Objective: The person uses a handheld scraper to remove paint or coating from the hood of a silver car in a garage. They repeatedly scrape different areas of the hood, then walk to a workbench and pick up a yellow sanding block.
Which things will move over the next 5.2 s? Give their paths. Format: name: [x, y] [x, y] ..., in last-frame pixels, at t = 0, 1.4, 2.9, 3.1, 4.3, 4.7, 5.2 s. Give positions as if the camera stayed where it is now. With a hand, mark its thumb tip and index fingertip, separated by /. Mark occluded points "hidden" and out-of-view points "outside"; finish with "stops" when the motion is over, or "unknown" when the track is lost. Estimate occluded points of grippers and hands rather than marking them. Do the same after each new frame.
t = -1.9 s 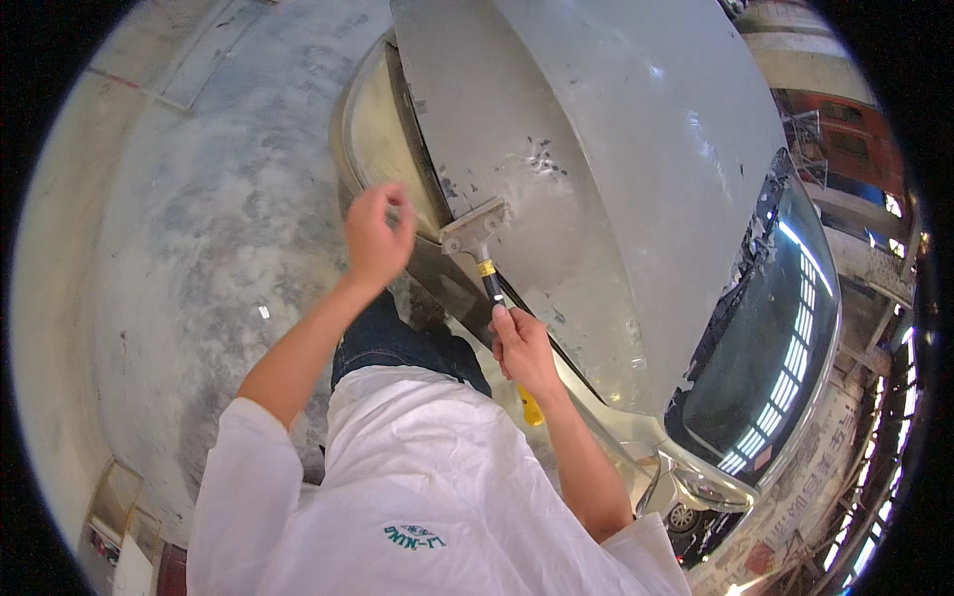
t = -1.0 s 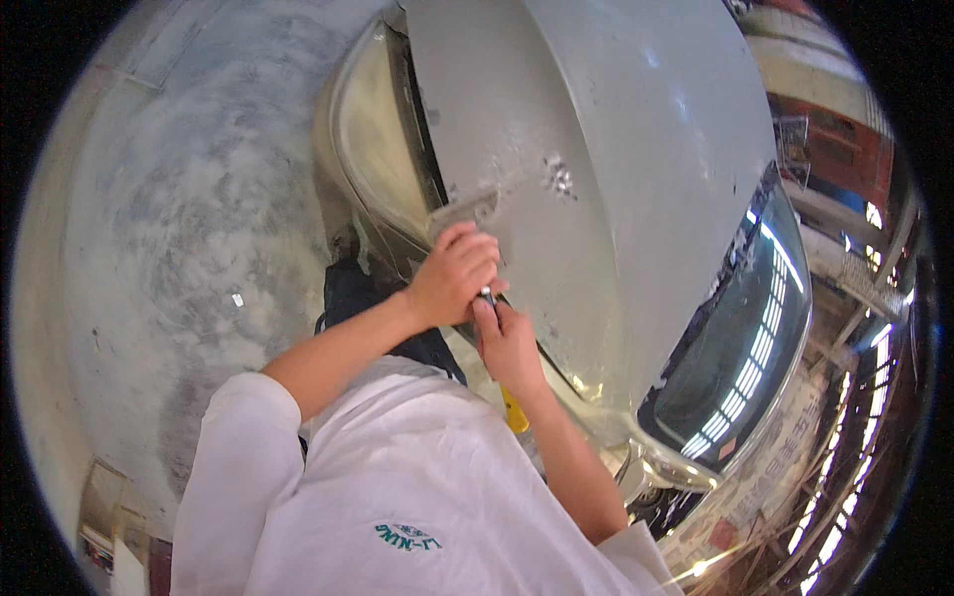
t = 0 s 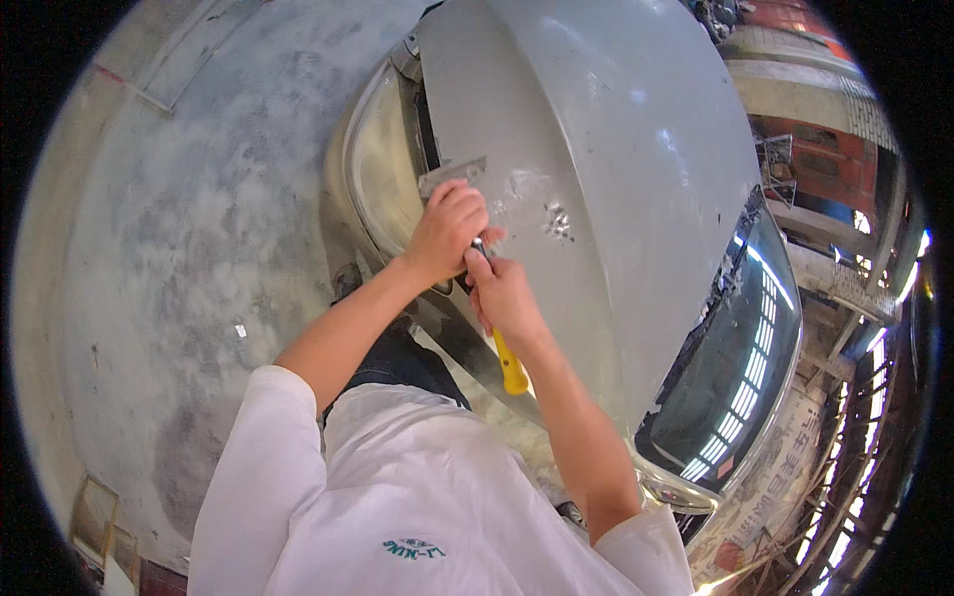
scraper with yellow and black handle: [480, 256] [583, 419] [574, 444] [570, 439] [573, 439] stops
left hand: [499, 246]/[478, 239] [519, 343]/[558, 306] [575, 396]/[605, 379] [600, 353]/[626, 331] [605, 343]/[627, 321] stops
right hand: [472, 257]/[470, 291] [581, 422]/[556, 422] [578, 446]/[564, 445] [575, 439]/[563, 440] [578, 435]/[566, 441] stops

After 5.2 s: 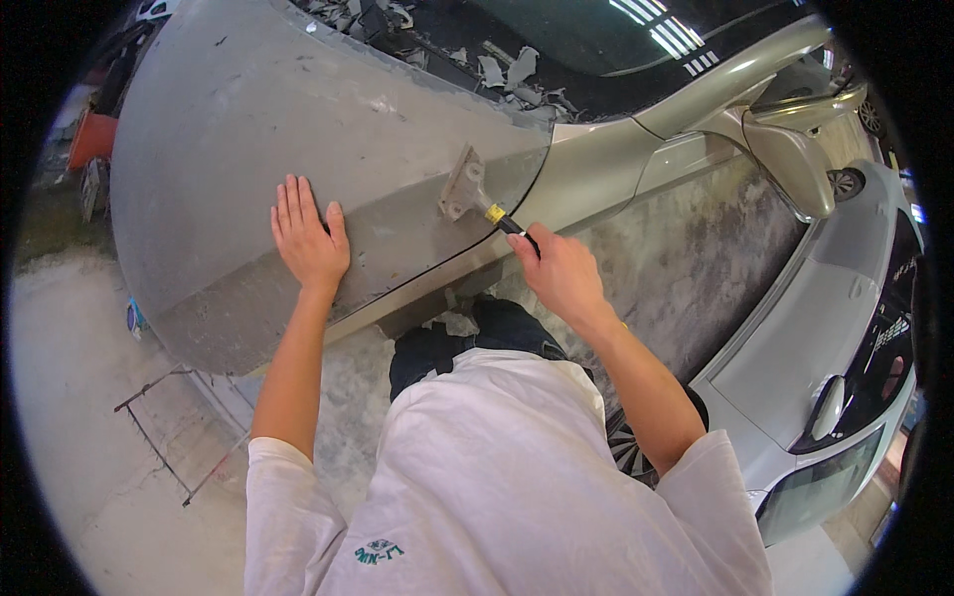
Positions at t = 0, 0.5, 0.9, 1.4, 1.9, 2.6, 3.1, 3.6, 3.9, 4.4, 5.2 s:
scraper with yellow and black handle: [523, 240] [527, 239] [519, 239] [512, 252] [595, 255] [581, 251] [586, 253] [568, 267] [559, 230] [585, 208] [588, 183]
left hand: [332, 204]/[300, 177] [512, 257]/[520, 206] [509, 252]/[513, 208] [484, 261]/[479, 212] [517, 217]/[531, 168] [520, 196]/[535, 137] [450, 131]/[412, 82] [424, 171]/[388, 130] [518, 230]/[519, 172] [586, 179]/[567, 181] [585, 152]/[563, 165]
right hand: [513, 239]/[536, 252] [515, 239]/[531, 248] [509, 240]/[523, 247] [505, 252]/[517, 260] [595, 253]/[577, 265] [577, 255]/[565, 260] [584, 264]/[568, 260] [552, 284]/[560, 254] [558, 246]/[549, 223] [606, 226]/[573, 189] [611, 196]/[573, 169]

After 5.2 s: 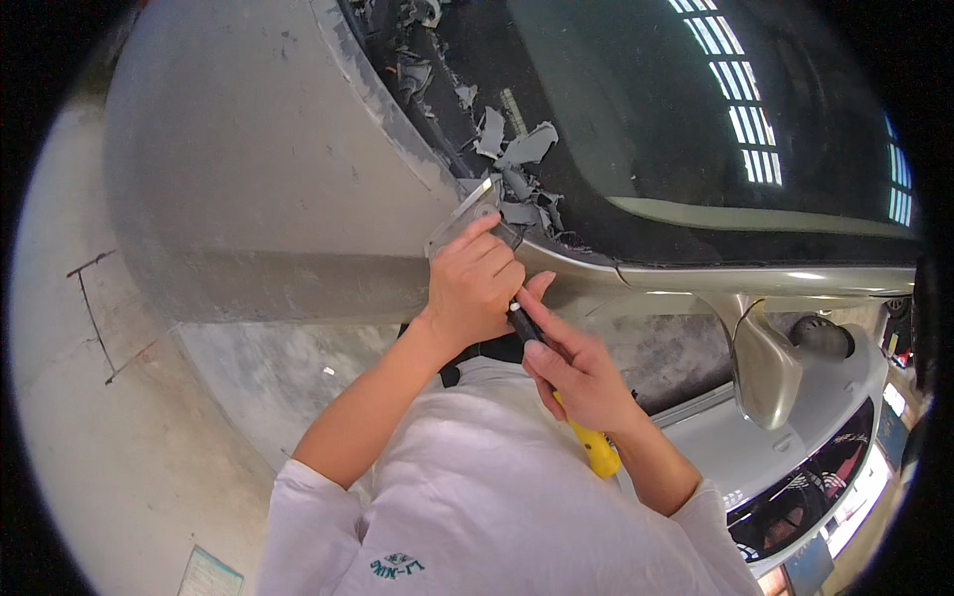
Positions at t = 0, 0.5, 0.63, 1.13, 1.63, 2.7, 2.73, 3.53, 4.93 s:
scraper with yellow and black handle: [523, 323] [523, 313] [530, 319] [515, 302] [511, 297] [506, 281] [505, 279] [519, 236] [420, 301]
left hand: [546, 280]/[510, 290] [545, 270]/[508, 281] [540, 270]/[505, 279] [530, 255]/[489, 264] [527, 244]/[486, 259] [505, 225]/[475, 233] [505, 229]/[476, 235] [372, 141]/[304, 103] [412, 283]/[396, 242]
right hand: [533, 356]/[519, 298] [534, 349]/[519, 292] [527, 346]/[517, 296] [513, 325]/[501, 273] [510, 319]/[500, 266] [496, 294]/[485, 238] [494, 294]/[486, 241] [518, 258]/[525, 192] [410, 319]/[405, 264]

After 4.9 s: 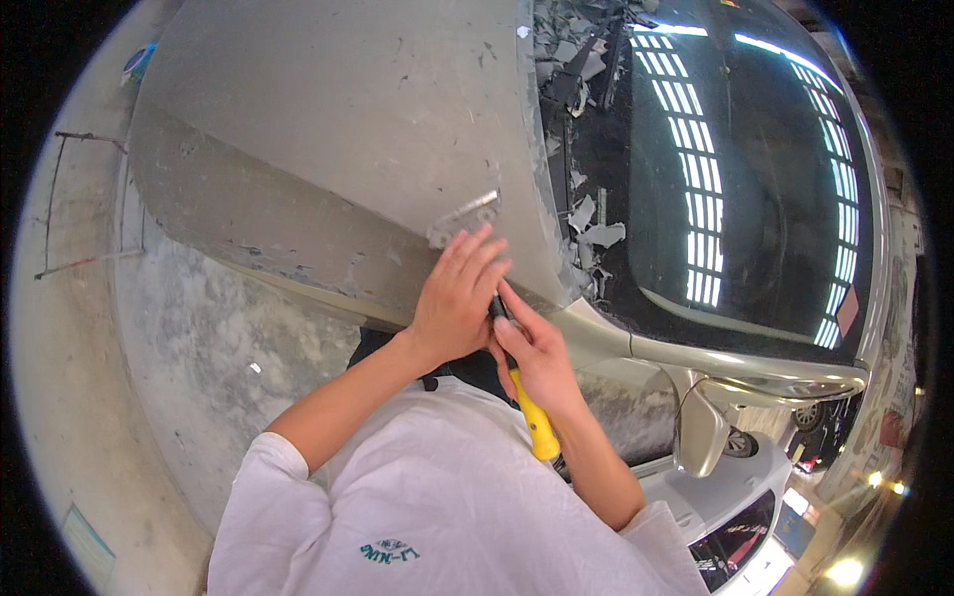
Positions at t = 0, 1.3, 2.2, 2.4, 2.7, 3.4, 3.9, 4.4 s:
scraper with yellow and black handle: [499, 314] [513, 208] [574, 297] [599, 288] [585, 309] [605, 302] [558, 365] [556, 334]
left hand: [488, 298]/[501, 261] [464, 202]/[464, 141] [517, 195]/[521, 135] [518, 124]/[518, 75] [508, 160]/[519, 116] [516, 298]/[530, 239] [539, 356]/[574, 327] [554, 317]/[562, 303]
right hand: [495, 325]/[493, 281] [505, 213]/[521, 176] [555, 319]/[581, 279] [580, 315]/[606, 269] [571, 335]/[586, 295] [591, 333]/[603, 296] [556, 377]/[551, 346] [569, 349]/[555, 314]

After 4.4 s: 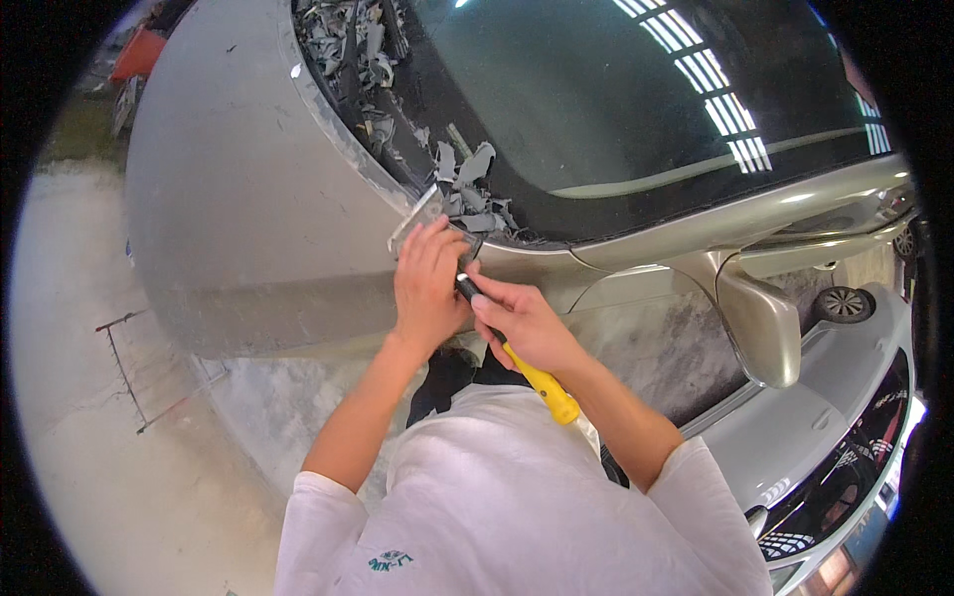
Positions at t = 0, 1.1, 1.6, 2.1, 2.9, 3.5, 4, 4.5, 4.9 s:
scraper with yellow and black handle: [477, 295] [492, 212] [449, 295] [311, 407] [186, 416] [168, 413] [136, 336] [122, 269] [118, 224]
left hand: [480, 276]/[473, 260] [388, 222]/[347, 184] [416, 285]/[393, 244] [319, 463]/[322, 467] [220, 424]/[228, 417] [163, 408]/[166, 410] [135, 326]/[137, 330] [127, 282]/[131, 280] [120, 214]/[121, 217]
right hand: [479, 307]/[459, 277] [487, 241]/[486, 193] [435, 330]/[446, 268] [306, 428]/[309, 402] [187, 424]/[192, 420] [148, 385]/[150, 373] unknown

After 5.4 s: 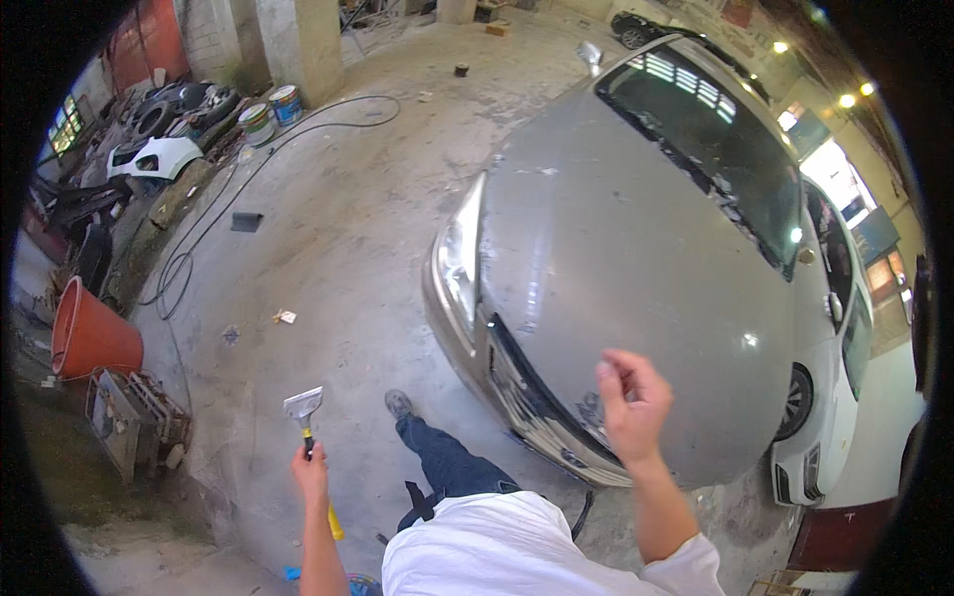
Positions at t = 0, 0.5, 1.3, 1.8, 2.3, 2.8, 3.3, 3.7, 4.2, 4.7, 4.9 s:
scraper with yellow and black handle: [312, 454] [225, 398] [409, 140] [493, 122] [514, 160] [530, 175] [543, 164] [548, 163] [555, 159] [568, 154] [570, 146]
left hand: [318, 444]/[319, 450] [227, 380]/[229, 386] [420, 129]/[421, 139] [500, 117]/[498, 128] [545, 145]/[558, 145] [527, 149]/[549, 143] [546, 173]/[555, 171] [555, 170]/[560, 169] [561, 168]/[563, 166] [553, 143]/[574, 140] [558, 147]/[580, 143]
right hand: [594, 373]/[598, 364] [408, 299]/[413, 310] [392, 152]/[412, 158] [481, 122]/[492, 126] [516, 155]/[513, 163] [526, 169]/[535, 181] [538, 158]/[548, 165] [542, 158]/[551, 165] [552, 150]/[559, 159] [563, 151]/[579, 159] [565, 144]/[581, 151]

